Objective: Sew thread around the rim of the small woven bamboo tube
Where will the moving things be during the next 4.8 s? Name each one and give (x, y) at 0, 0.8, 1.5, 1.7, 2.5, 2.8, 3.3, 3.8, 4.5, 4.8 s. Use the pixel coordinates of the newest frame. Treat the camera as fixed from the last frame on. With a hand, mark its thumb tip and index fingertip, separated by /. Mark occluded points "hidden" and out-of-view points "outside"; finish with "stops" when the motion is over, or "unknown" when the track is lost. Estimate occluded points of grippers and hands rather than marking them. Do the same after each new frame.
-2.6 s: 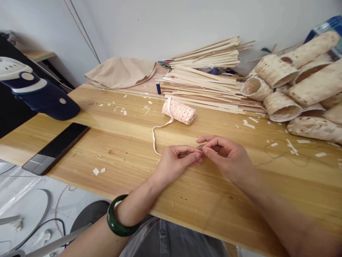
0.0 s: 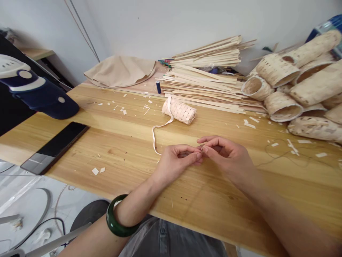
sewing needle: (202, 148) (202, 148) (202, 148) (202, 148) (202, 149) (202, 149) (202, 149) (200, 148) (201, 158) (203, 160)
thin dark sewing thread: (274, 157) (274, 157) (274, 157) (273, 157) (273, 157) (273, 157) (273, 157) (275, 157) (290, 161) (294, 161)
left hand: (206, 154)/(204, 155) (207, 153)/(204, 155) (206, 153)/(204, 154) (207, 153)/(204, 155) (206, 153)/(204, 154) (206, 153)/(204, 154) (206, 153)/(204, 155) (207, 152)/(204, 153) (205, 149)/(203, 148) (207, 148)/(202, 150)

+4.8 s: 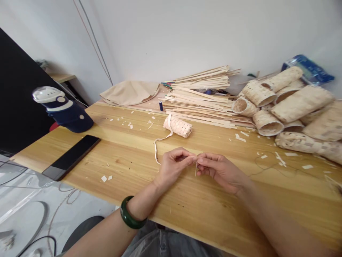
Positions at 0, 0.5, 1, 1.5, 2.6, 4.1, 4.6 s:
sewing needle: (196, 168) (208, 148) (206, 149) stops
thin dark sewing thread: (265, 168) (267, 163) (255, 157) stops
left hand: (199, 158)/(197, 160) (210, 146)/(208, 150) (209, 154)/(208, 155) (207, 152)/(205, 153) stops
right hand: (197, 160)/(198, 166) (209, 147)/(209, 151) (205, 148)/(206, 152) (206, 148)/(206, 153) stops

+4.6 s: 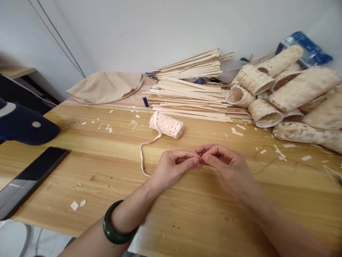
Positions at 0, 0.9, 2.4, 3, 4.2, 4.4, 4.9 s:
thin dark sewing thread: (266, 166) (265, 166) (263, 167) (263, 166) (271, 171) stops
left hand: (202, 160)/(203, 161) (202, 161)/(203, 161) (202, 160)/(202, 162) (202, 159)/(200, 160) (196, 153)/(196, 153) (197, 155)/(197, 154) (194, 154)/(192, 157)
right hand: (202, 156)/(204, 163) (202, 155)/(204, 163) (202, 151)/(199, 158) (200, 153)/(199, 158) (198, 153)/(199, 161) (196, 153)/(198, 162) (199, 151)/(196, 155)

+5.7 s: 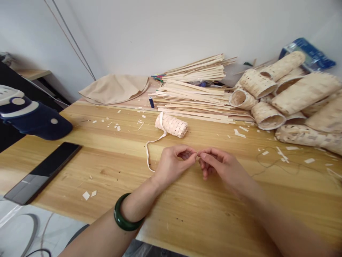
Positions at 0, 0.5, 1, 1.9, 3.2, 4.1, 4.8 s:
left hand: (197, 155)/(197, 158) (199, 155)/(198, 157) (201, 153)/(198, 155) (202, 153)/(199, 158) (206, 156)/(204, 157) stops
right hand: (198, 153)/(199, 160) (197, 155)/(198, 157) (201, 151)/(203, 156) (203, 155)/(197, 157) (206, 151)/(205, 156) stops

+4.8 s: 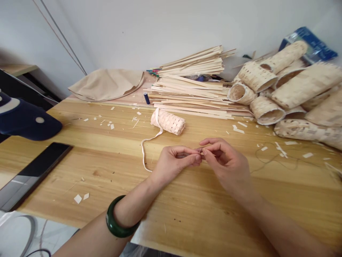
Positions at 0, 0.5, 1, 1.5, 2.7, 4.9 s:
thin dark sewing thread: (266, 163) (266, 163) (265, 163) (264, 163) (269, 150) (179, 159)
left hand: (205, 157)/(202, 155) (204, 157)/(201, 156) (204, 156)/(201, 156) (204, 156)/(202, 156) (184, 146)/(186, 149) (123, 224)/(130, 200)
right hand: (203, 150)/(203, 154) (203, 150)/(203, 155) (202, 150)/(200, 154) (204, 147)/(200, 153) (224, 132)/(223, 136) (220, 187)/(215, 162)

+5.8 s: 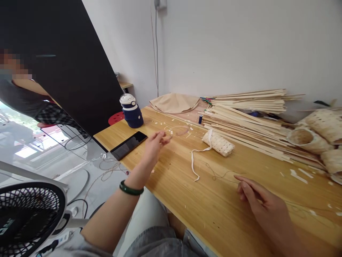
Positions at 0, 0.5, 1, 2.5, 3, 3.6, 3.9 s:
thin dark sewing thread: (224, 176) (224, 176) (224, 176) (234, 176) (274, 198) (285, 204) (278, 205)
tangled pinkish string: (181, 131) hidden hidden (155, 120) stops
right hand: (241, 185)/(233, 179) (237, 183)/(231, 177) (237, 182)/(231, 177) (251, 178)/(243, 172) (211, 167)/(207, 165) (207, 167)/(208, 169) (201, 175)/(204, 179)

